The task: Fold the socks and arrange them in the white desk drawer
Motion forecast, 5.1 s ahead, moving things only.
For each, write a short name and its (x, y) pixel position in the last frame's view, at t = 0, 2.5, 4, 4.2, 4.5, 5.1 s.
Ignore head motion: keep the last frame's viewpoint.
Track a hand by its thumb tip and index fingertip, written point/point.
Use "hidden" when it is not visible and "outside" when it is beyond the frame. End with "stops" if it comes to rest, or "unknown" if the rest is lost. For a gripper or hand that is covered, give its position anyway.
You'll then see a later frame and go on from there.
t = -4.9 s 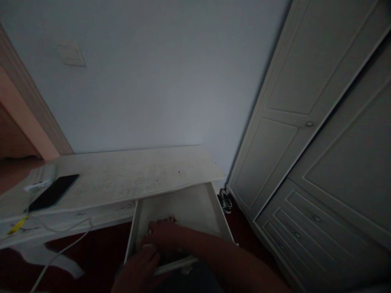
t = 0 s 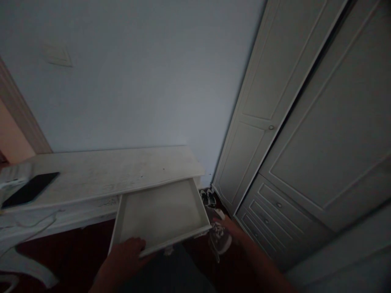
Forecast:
grey and cream patterned sock-like cloth: (219, 232) (142, 241) (135, 258) (138, 255) (127, 227) (130, 197)
left hand: (151, 250)/(144, 252) (105, 247)/(109, 237) (127, 268)/(142, 232) unknown

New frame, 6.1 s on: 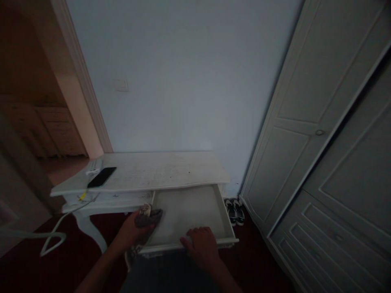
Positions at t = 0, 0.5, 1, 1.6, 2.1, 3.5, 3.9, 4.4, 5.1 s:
left hand: (153, 222)/(149, 212) (152, 229)/(149, 214) stops

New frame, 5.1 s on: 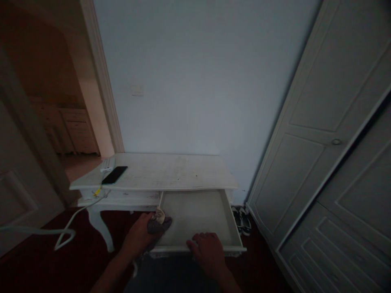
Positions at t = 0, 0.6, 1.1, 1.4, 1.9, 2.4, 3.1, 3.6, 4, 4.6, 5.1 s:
grey and cream patterned sock-like cloth: (159, 223) (163, 198) (160, 225) (165, 198) (159, 227) (165, 211) (172, 193) (164, 224) (171, 193) stops
left hand: (160, 230)/(157, 218) (166, 203)/(162, 194) (157, 229)/(158, 217) (165, 204)/(163, 194) (155, 233)/(157, 220) unknown

